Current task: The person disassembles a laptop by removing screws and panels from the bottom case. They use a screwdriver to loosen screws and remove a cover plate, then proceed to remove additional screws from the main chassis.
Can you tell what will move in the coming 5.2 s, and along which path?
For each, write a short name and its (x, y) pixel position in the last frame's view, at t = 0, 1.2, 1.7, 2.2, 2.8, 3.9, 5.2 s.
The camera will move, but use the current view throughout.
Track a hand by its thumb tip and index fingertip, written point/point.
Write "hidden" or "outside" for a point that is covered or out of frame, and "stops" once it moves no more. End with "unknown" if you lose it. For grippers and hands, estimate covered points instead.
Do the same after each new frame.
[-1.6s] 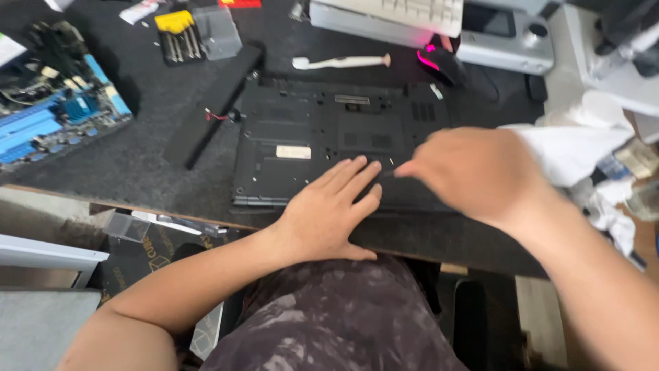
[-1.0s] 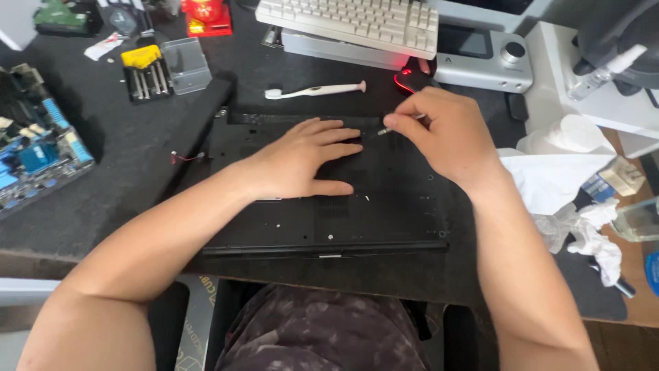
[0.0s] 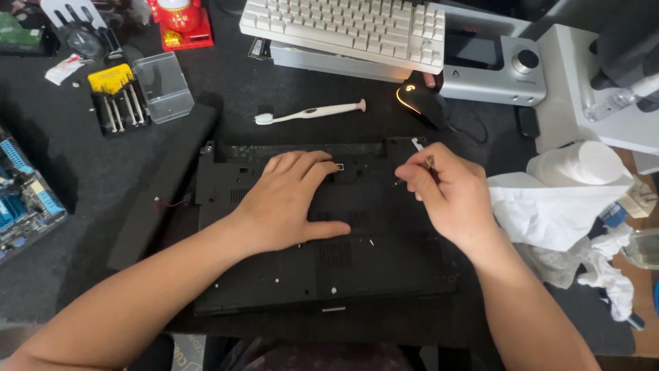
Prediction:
right hand: (405, 163)/(405, 172) (397, 162)/(403, 175) (395, 169)/(402, 179) (393, 170)/(391, 171) (386, 180)/(407, 181) (389, 183)/(402, 179) (379, 175)/(409, 165)

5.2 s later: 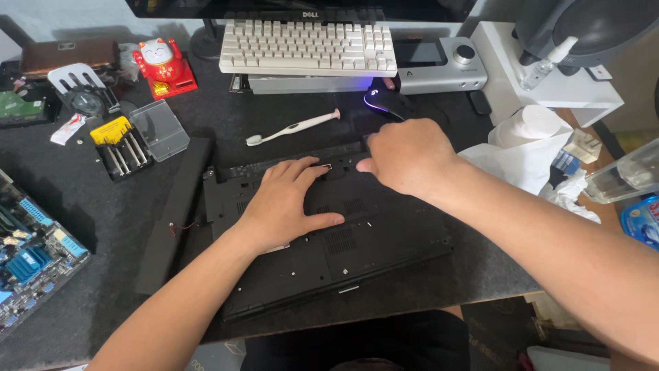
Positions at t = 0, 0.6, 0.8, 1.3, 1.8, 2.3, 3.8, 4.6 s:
left hand: (343, 220)/(324, 171) (341, 222)/(323, 173) (340, 221)/(323, 174) (340, 221)/(324, 172) (341, 220)/(324, 172) (341, 220)/(325, 172) (338, 220)/(323, 174) (343, 234)/(324, 173)
right hand: (363, 164)/(387, 152) (361, 168)/(378, 156) (362, 165)/(383, 158) (386, 175)/(394, 179) (389, 190)/(397, 192) (384, 196)/(395, 195) (373, 207)/(397, 199) (388, 190)/(398, 188)

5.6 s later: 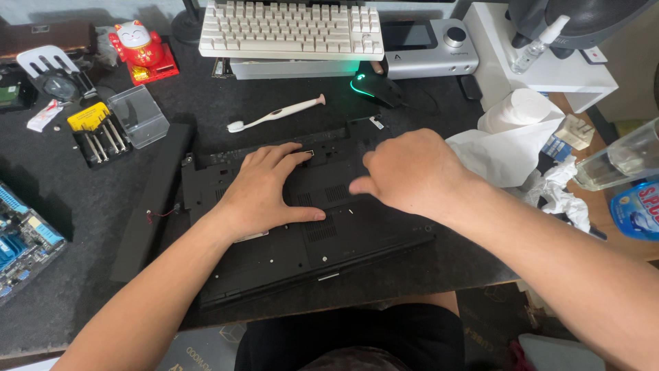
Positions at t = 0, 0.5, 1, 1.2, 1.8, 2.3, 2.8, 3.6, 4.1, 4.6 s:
small silver precision screwdriver: hidden (391, 160) (382, 161) (395, 145) (411, 144) (413, 150) (411, 157) (402, 164) stops
black vented cover plate: (322, 184) (322, 184) (316, 163) (301, 147) (259, 117) (262, 127) stops
black coin battery with red wire: (176, 208) (176, 208) (176, 208) (176, 208) (176, 208) (176, 208) (186, 194) (346, 189) stops
left hand: (325, 221)/(306, 159) (327, 220)/(309, 159) (321, 201)/(308, 149) (307, 185)/(287, 131) (263, 140)/(245, 102) (156, 186)/(162, 177) (182, 202)/(185, 201) (336, 193)/(334, 191) (343, 193)/(340, 186) (344, 193)/(337, 189)
right hand: (355, 182)/(382, 174) (383, 163)/(388, 159) (375, 159)/(376, 163) (392, 144)/(398, 142) (409, 142)/(415, 144) (411, 146)/(417, 145) (408, 155)/(414, 151) (397, 161)/(404, 161) stops

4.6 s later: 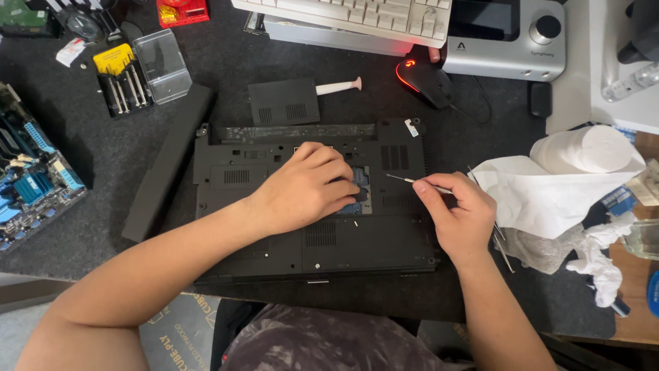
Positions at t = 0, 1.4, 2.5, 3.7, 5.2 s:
left hand: (352, 198)/(346, 192) (353, 198)/(347, 195) (343, 199)/(347, 180) (343, 190)/(335, 192) (355, 196)/(352, 194)

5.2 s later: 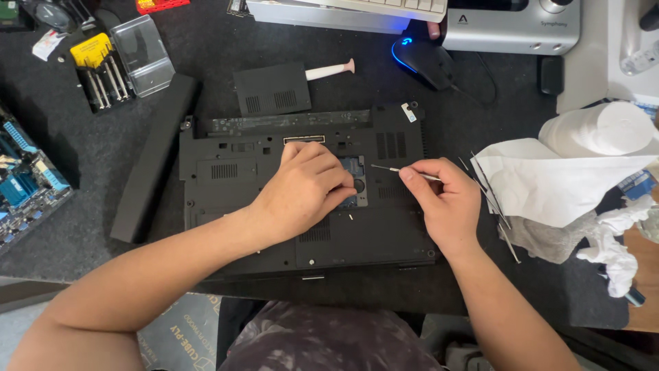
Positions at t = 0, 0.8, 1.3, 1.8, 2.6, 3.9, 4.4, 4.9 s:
small silver precision screwdriver: (407, 172) (408, 173) (407, 173) (406, 172) (406, 174) (405, 173) (409, 174) (452, 226)
left hand: (349, 190)/(346, 188) (330, 206)/(331, 200) (342, 199)/(337, 194) (343, 197)/(341, 192) (348, 204)/(345, 195) (354, 203)/(347, 196) (346, 201)/(346, 192) (322, 190)/(321, 176)
right hand: (404, 169)/(408, 169) (405, 169)/(409, 171) (404, 170)/(409, 170) (404, 168)/(409, 170) (403, 169)/(409, 170) (402, 168)/(408, 170) (406, 169)/(413, 170) (448, 225)/(457, 226)

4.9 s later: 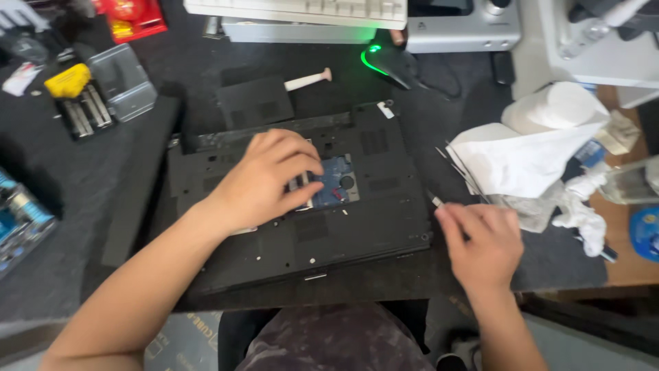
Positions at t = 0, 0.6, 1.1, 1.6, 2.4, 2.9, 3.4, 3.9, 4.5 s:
small silver precision screwdriver: (443, 208) (449, 233) stops
metal tweezers with black grip: (465, 175) (473, 155) (374, 181) (347, 197) (336, 199) (337, 199) (400, 157) (426, 123) (435, 122)
left hand: (318, 187)/(317, 173) (308, 172)/(306, 167) (308, 174)/(307, 168) (307, 172)/(306, 167) (306, 173)/(304, 168) (307, 174)/(303, 169) (309, 171)/(307, 167) (273, 129)/(267, 125) (249, 119)/(244, 111)
right hand: (439, 208)/(447, 208) (476, 160)/(481, 146) (372, 180)/(380, 178) (360, 182)/(363, 182) (343, 177)/(365, 186) (343, 176)/(373, 193) (401, 161)/(410, 146) (432, 125)/(432, 113) (442, 117)/(442, 120)

